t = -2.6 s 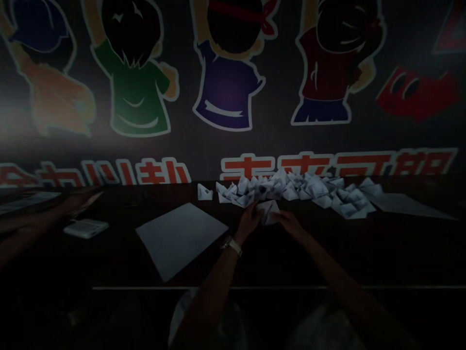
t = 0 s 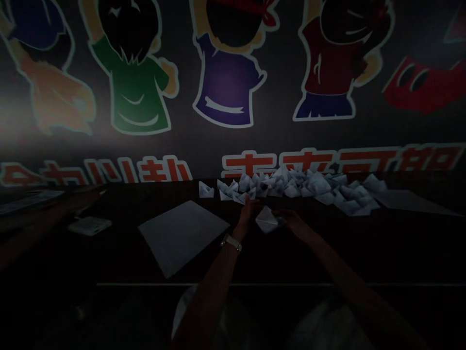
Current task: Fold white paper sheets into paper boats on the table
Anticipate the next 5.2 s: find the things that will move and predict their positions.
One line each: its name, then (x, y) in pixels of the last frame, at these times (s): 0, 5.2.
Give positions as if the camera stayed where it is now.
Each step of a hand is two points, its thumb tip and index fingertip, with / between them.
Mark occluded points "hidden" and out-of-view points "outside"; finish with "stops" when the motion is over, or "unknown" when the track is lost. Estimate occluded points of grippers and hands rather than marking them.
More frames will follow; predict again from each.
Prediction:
white paper boat: (267, 220) (285, 217)
right hand: (273, 215)/(271, 220) (302, 214)/(299, 217)

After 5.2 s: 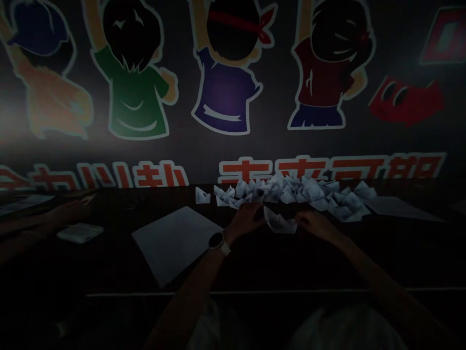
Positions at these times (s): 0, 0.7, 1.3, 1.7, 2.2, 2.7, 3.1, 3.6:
white paper boat: (280, 223) (309, 209) stops
white paper sheet: (175, 242) (176, 239) (178, 238) (192, 236) (206, 226) (261, 218) (265, 219) (272, 222)
left hand: (266, 223)/(264, 208) (199, 249)/(199, 246) (206, 233)/(205, 237) (214, 247)/(216, 245) (230, 264)/(214, 247) unknown
right hand: (297, 220)/(294, 223) (290, 227)/(286, 222) (253, 247)/(250, 243) (247, 239)/(242, 240) (240, 249)/(246, 255) (253, 260)/(258, 248) (258, 267)/(257, 245) (260, 252)/(257, 253)

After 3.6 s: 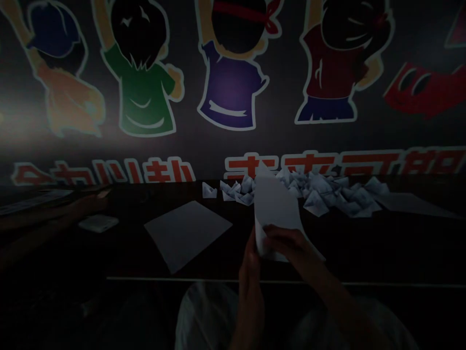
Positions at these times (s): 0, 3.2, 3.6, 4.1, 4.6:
white paper sheet: (278, 214) (268, 243) (288, 252) (283, 243) (285, 246)
left hand: (252, 252)/(255, 230) (242, 225)/(253, 224) (266, 233)/(258, 223) (263, 223)/(262, 220) (266, 225)/(265, 223)
right hand: (266, 242)/(263, 244) (293, 241)/(293, 237) (293, 217)/(292, 219) (294, 216)/(291, 216) (296, 205)/(293, 210)

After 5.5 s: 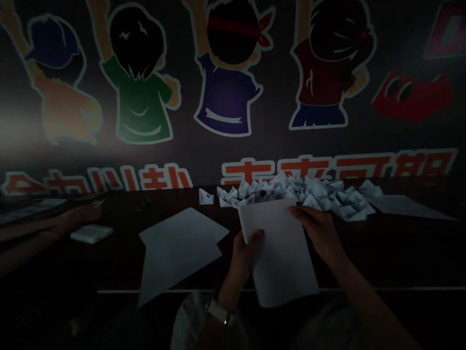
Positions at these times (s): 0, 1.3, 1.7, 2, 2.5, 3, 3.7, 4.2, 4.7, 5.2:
white paper sheet: (279, 252) (258, 219) (258, 218) (265, 218) (289, 238) (296, 241) (283, 233) (288, 235) stops
left hand: (260, 232)/(260, 230) (238, 223)/(239, 221) (239, 222)/(240, 221) (245, 222)/(243, 218) (251, 209)/(249, 219) (256, 212)/(252, 219) (247, 213)/(242, 223) (251, 214)/(246, 223) (250, 214)/(249, 215) (249, 214)/(249, 215)
right hand: (291, 210)/(288, 213) (295, 221)/(293, 225) (294, 220)/(293, 213) (295, 222)/(291, 220) (325, 236)/(325, 237) (331, 238)/(328, 237) (312, 218)/(319, 228) (320, 220)/(327, 227) stops

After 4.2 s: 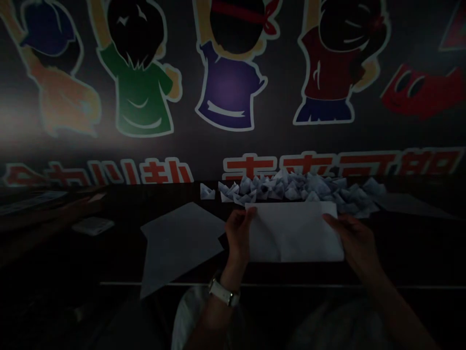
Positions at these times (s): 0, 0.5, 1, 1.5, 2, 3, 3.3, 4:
white paper sheet: (292, 231) (294, 233) (294, 233) (292, 237) (287, 235) (281, 234) (285, 234) (277, 233)
left hand: (254, 210)/(249, 218) (253, 210)/(252, 210) (252, 210)/(252, 210) (250, 212)/(249, 215) (249, 213)/(248, 216) (266, 230)/(264, 228) (270, 232)/(265, 226) (314, 257)/(313, 249)
right hand: (325, 217)/(331, 224) (328, 217)/(334, 224) (327, 217)/(333, 224) (324, 218)/(332, 226) (317, 217)/(327, 216) (294, 221)/(290, 221) (265, 256)/(264, 242) (303, 279)/(308, 250)

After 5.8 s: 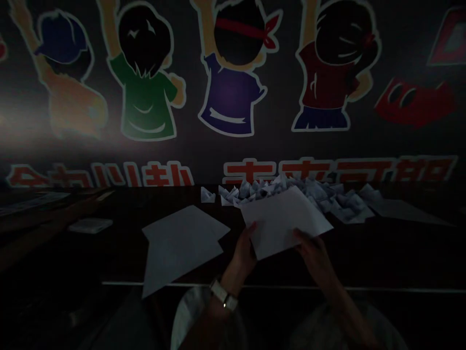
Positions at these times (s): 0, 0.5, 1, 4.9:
white paper sheet: (284, 222) (262, 210) (265, 210) (282, 202)
right hand: (298, 239)/(292, 228) (279, 227)/(268, 208) (270, 222)/(275, 206) (281, 215)/(277, 216)

